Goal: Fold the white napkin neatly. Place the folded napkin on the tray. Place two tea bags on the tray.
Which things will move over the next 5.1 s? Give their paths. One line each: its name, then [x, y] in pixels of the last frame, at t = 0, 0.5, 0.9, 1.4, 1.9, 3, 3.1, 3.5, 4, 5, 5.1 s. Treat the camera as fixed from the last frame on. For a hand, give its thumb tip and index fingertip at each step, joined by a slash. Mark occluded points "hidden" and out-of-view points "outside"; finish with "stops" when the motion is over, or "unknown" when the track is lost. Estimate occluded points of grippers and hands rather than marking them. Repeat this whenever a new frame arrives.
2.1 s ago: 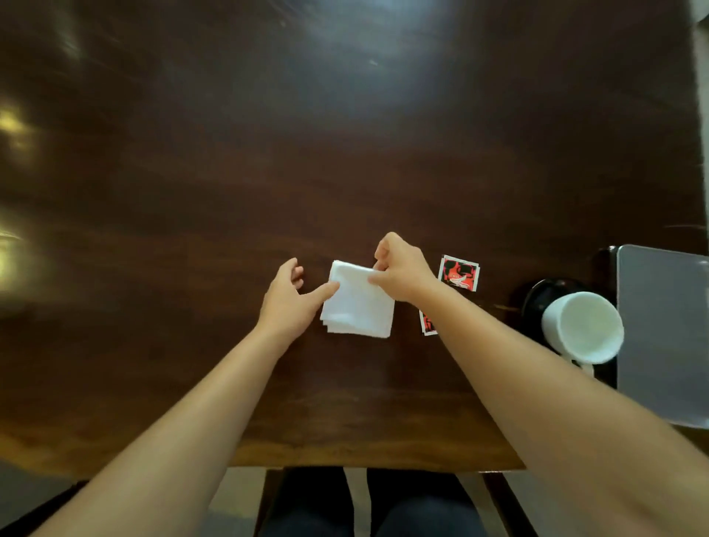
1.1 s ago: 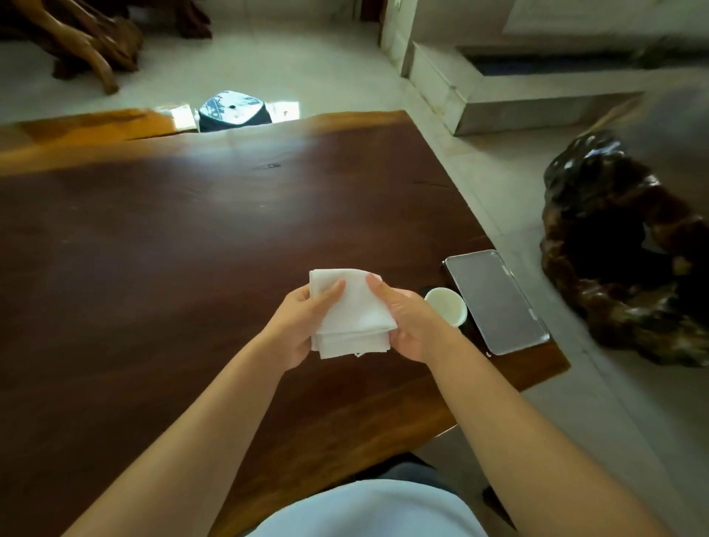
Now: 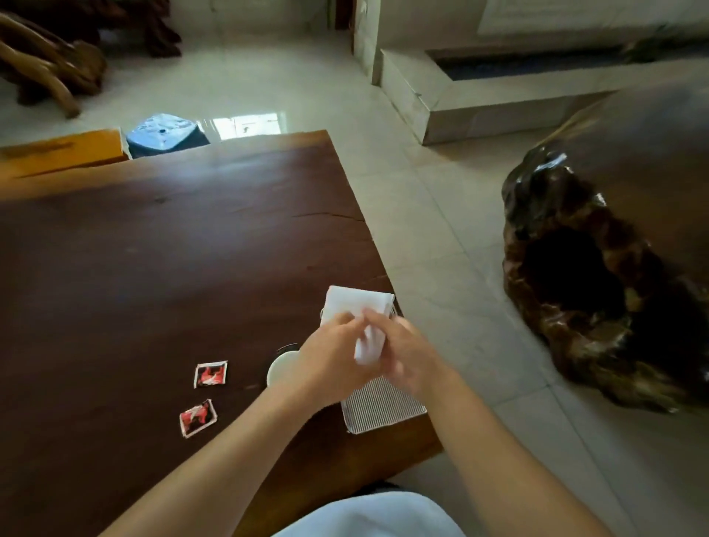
folded white napkin: [359, 314] [354, 330] [363, 329] [359, 317] [363, 319] stops
left hand: [385, 358]/[377, 329] [336, 298]/[341, 315] [334, 307]/[345, 322] [353, 333]/[345, 322] [349, 332]/[343, 312] [317, 364]/[319, 358] [309, 370]/[311, 363] [276, 389]/[279, 382] [203, 419]/[204, 413] stops
right hand: [365, 307]/[351, 311] [366, 301]/[360, 311] [376, 310]/[379, 320] [377, 320]/[375, 309] [375, 331]/[382, 321] [358, 345]/[360, 357] [350, 349]/[351, 360] [330, 357]/[325, 362] [245, 368]/[242, 374] [214, 384]/[215, 373] [214, 383]/[215, 378]

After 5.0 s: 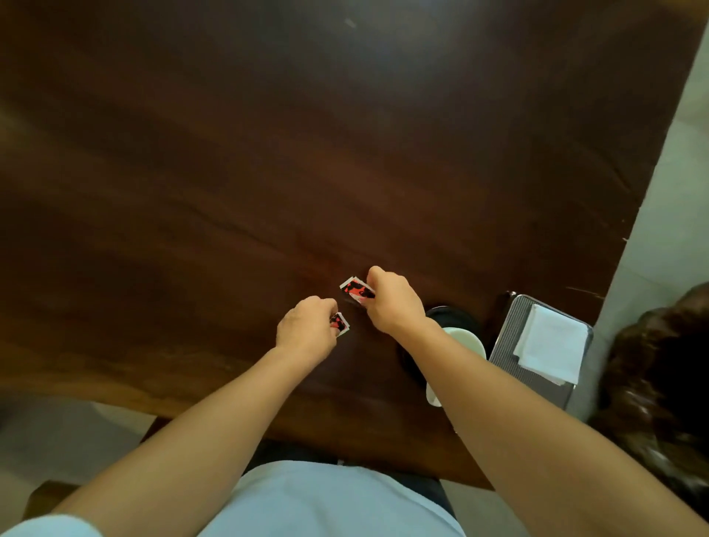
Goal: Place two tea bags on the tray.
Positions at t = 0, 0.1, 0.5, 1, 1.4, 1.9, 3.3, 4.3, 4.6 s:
red and black tea bag: [358, 291] [364, 296] [446, 354] [543, 466] [572, 458] [566, 459] [618, 492] [542, 413] [537, 411]
red and black tea bag: [337, 324] [341, 330] [385, 371] [501, 446] [563, 435] [537, 466] [553, 467] [510, 404] [511, 404]
left hand: [336, 323]/[334, 313] [342, 329]/[338, 322] [391, 375]/[391, 356] [514, 440]/[526, 432] [568, 449]/[566, 432] [545, 495]/[550, 463] [555, 468]/[561, 472] [504, 410]/[495, 401] [511, 420]/[511, 398]
right hand: [364, 296]/[369, 283] [369, 302]/[370, 293] [456, 357]/[452, 349] [547, 463]/[545, 448] [583, 463]/[579, 442] [571, 461]/[566, 444] [622, 489]/[629, 481] [545, 424]/[554, 415] [537, 420]/[541, 403]

